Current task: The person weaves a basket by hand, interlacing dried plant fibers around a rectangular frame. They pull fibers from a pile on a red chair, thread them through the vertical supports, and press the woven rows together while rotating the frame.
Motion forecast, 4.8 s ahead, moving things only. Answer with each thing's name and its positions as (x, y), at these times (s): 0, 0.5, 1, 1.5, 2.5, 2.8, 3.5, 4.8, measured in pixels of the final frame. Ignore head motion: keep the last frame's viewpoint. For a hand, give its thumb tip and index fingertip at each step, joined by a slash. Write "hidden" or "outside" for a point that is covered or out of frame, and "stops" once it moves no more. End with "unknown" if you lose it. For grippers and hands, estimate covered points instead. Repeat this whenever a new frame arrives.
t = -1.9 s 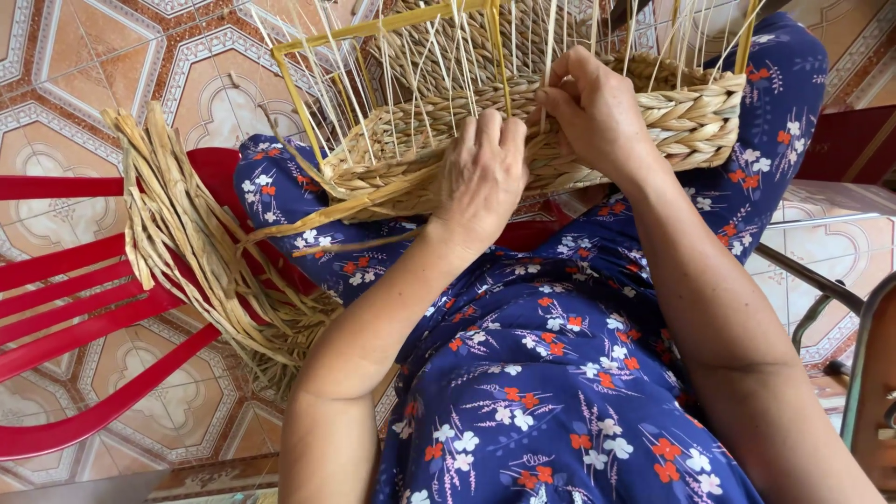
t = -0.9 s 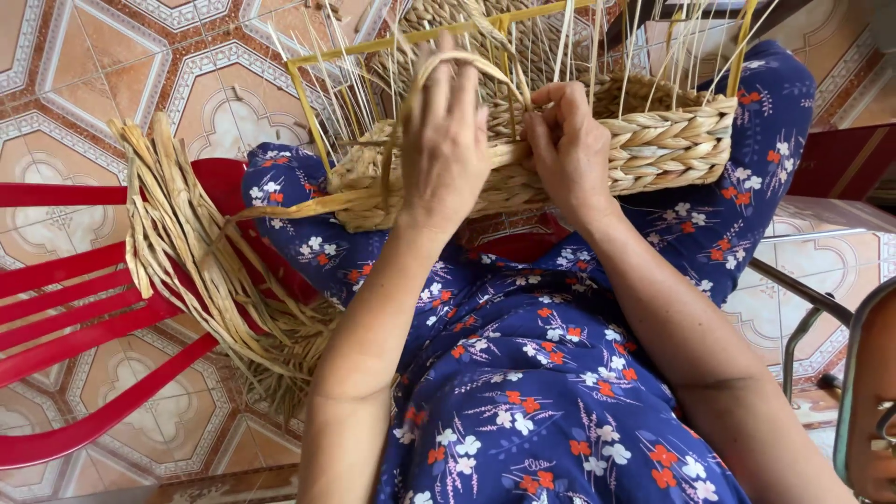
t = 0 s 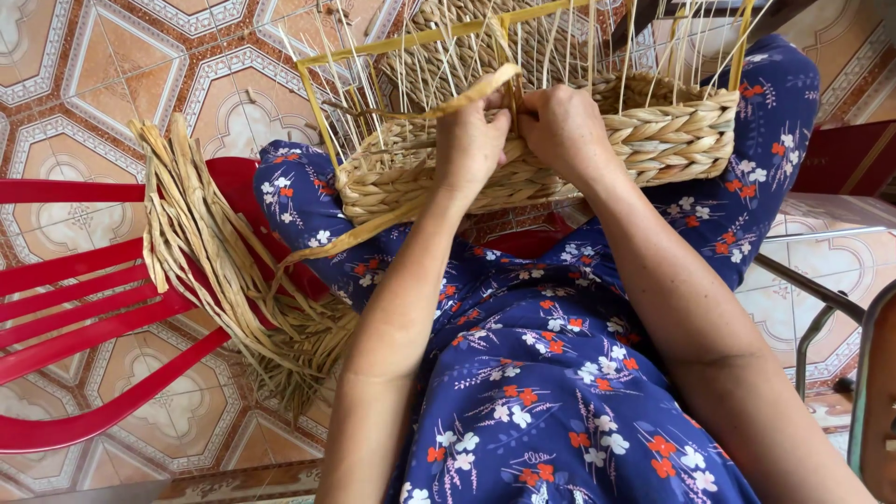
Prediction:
wide pale dried fiber strand: (350, 238) (476, 193) (481, 194) (481, 194) (347, 228) (311, 179) (404, 85) (397, 83)
thin brownish dried fiber strand: (462, 98) (548, 71) (476, 103) (384, 189) (325, 159) (328, 163) (334, 173) (341, 164)
left hand: (510, 114)/(511, 83) (505, 143)/(496, 135) (463, 160)/(471, 153) (311, 182)/(323, 179) (495, 153)/(492, 133) (460, 149)/(450, 133) (432, 99)/(474, 72) (466, 190)/(449, 182)
right hand: (528, 115)/(522, 119) (614, 117)/(601, 107) (680, 122)/(670, 114) (682, 123)/(672, 118) (553, 110)/(550, 92) (492, 148)/(488, 135) (514, 134)/(505, 132) (482, 141)/(489, 136)

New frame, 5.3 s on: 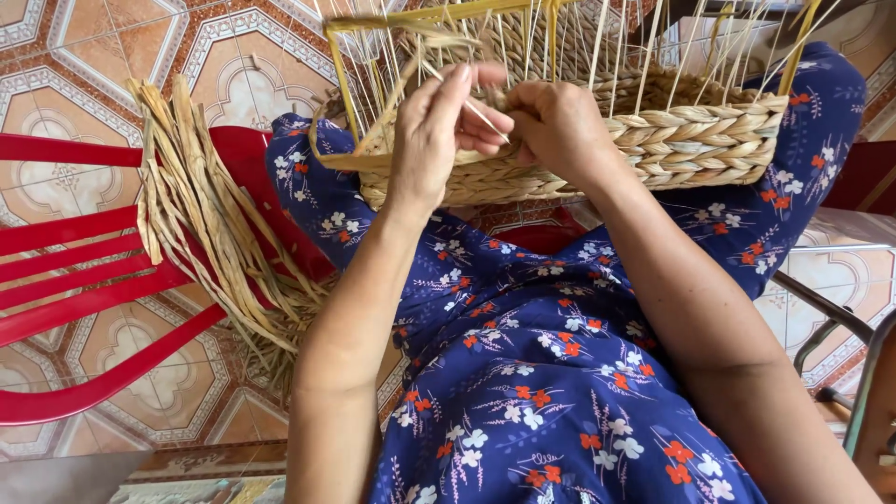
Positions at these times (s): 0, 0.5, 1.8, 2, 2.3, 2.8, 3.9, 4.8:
wide pale dried fiber strand: (357, 161) (341, 173) (431, 142) (373, 76) (407, 49) (428, 136) (352, 149) (331, 90)
thin brownish dried fiber strand: (413, 70) (469, 143) (360, 186) (344, 193) (448, 189) (451, 182) (398, 73) (438, 131)
left hand: (459, 74)/(497, 74) (469, 157)/(450, 140) (441, 172)/(411, 151) (471, 153)/(465, 161) (460, 95)/(469, 100) (435, 193)/(418, 104) (448, 141)/(447, 155) (437, 137)/(417, 97)
right hand: (510, 113)/(506, 119) (498, 126)/(502, 120) (479, 142)/(479, 132) (490, 133)/(493, 122) (499, 123)/(499, 117) (482, 122)/(489, 114) (474, 128)/(481, 123) (465, 135)/(463, 115)

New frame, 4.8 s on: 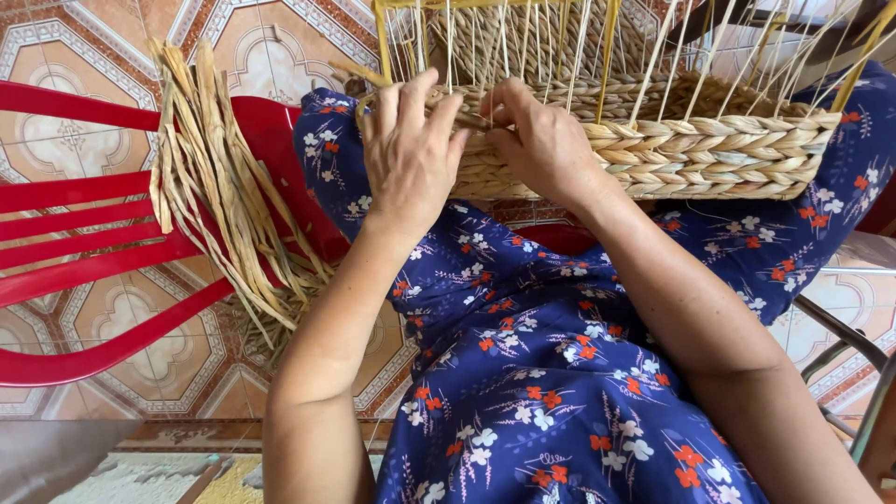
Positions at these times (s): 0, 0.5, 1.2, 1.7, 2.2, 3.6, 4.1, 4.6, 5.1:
woven basket on yellow rectangular frame: (609, 101) (607, 99) (608, 99) (612, 100) (608, 98) (610, 101) (609, 98) (600, 99) (573, 110)
wide pale dried fiber strand: (361, 73) (411, 164) (424, 145) (438, 51) (358, 64) (425, 125) (417, 69) (415, 143) (381, 194)
thin brownish dried fiber strand: (469, 122) (397, 146) (367, 146) (346, 147) (332, 155) hidden hidden (309, 146) (374, 174)
left hand: (468, 128)/(453, 85) (362, 163)/(347, 156) (404, 151)/(404, 141) (470, 93)/(483, 81) (409, 121)/(346, 66) (419, 135)/(400, 129) (447, 83)/(450, 96) (418, 148)/(403, 127) (336, 209)/(335, 201)
right hand: (495, 129)/(495, 108) (497, 120)/(503, 113) (474, 154)/(469, 122) (497, 125)/(499, 116) (470, 121)/(461, 119) (455, 133)/(455, 128) (468, 119)/(476, 119) (445, 132)/(440, 121) (539, 137)/(529, 121)

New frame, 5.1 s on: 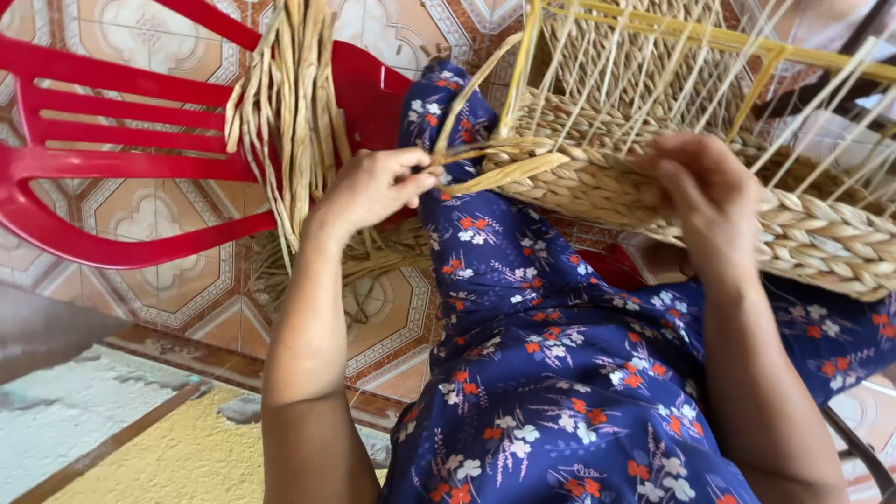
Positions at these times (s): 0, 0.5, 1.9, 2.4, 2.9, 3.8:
woven basket on yellow rectangular frame: (714, 147) (714, 138) (731, 144) (732, 143) stops
wide pale dried fiber strand: (497, 176) (497, 176) (416, 153) (412, 132) (420, 143) (462, 48)
thin brownish dried fiber strand: (476, 150) (472, 130) (455, 108) (466, 92) (473, 87) hidden
long tan dried fiber strand: hidden (302, 126) (545, 133) (588, 202) (536, 156) (414, 129)
left hand: (432, 173)/(431, 165) (321, 153)/(318, 150) (549, 139)/(551, 127) (558, 144)/(565, 121) (540, 174)/(534, 137) (526, 119)/(538, 124)
right hand: (666, 164)/(661, 145) (727, 208)/(717, 206) (577, 129)/(585, 126) (585, 173)/(587, 166) (584, 97)/(584, 107) (561, 119)/(565, 112)

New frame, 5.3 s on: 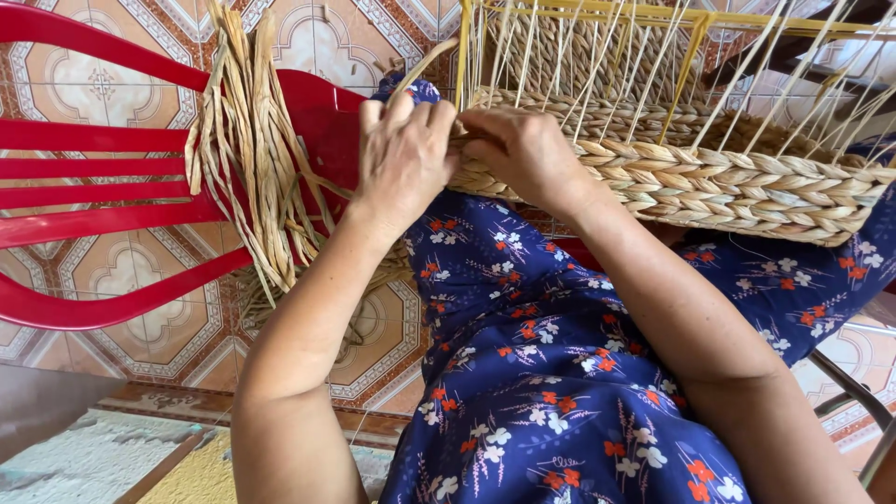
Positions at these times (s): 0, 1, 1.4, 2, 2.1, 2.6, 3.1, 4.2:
wide pale dried fiber strand: (427, 63) (441, 39) (421, 16) (442, 17) (441, 14) outside outside (335, 128)
long tan dried fiber strand: (333, 189) (337, 122) (439, 161) (437, 161) (436, 162) (443, 158) (439, 162) (410, 172)
left hand: (446, 145)/(441, 118) (451, 152)/(444, 150) (440, 101)/(457, 87) (445, 99)/(457, 88) (444, 100)/(455, 90) (419, 102)/(428, 92) (381, 99)/(396, 100) (468, 224)/(445, 187)
right hand: (472, 135)/(467, 119) (482, 113)/(493, 84) (472, 103)/(481, 103) (462, 118)/(462, 113) (464, 119)/(462, 110) (717, 100)/(697, 95) (834, 157)/(831, 149) (521, 130)/(513, 105)

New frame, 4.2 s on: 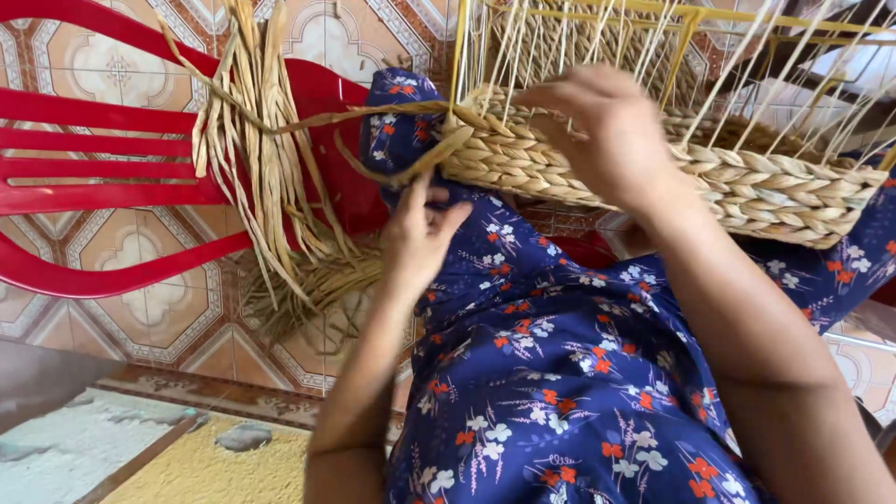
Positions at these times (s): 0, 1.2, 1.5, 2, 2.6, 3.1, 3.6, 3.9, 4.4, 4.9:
wide pale dried fiber strand: (350, 115) (409, 61) (472, 93) (476, 80) (529, 82) (552, 224) stops
long tan dried fiber strand: (420, 165) (392, 147) (398, 136) (399, 135) (396, 136) (401, 143) (449, 102) (542, 108) (683, 140) (658, 54)
left hand: (474, 218)/(453, 182) (433, 102)/(436, 100) (455, 104)/(463, 95) (464, 132)/(473, 105) (443, 110)/(446, 91) (475, 89)/(477, 101) (458, 109)/(469, 99) (466, 105)/(482, 88) (482, 96)/(485, 95) (483, 100)/(492, 98)
right hand: (530, 125)/(523, 101) (437, 127)/(443, 116) (498, 92)/(485, 65) (484, 94)/(487, 65) (545, 154)/(538, 155) (555, 223)/(532, 211) (498, 95)/(495, 98) (567, 98)/(556, 99) (638, 125)/(627, 113) (522, 86)/(534, 71)

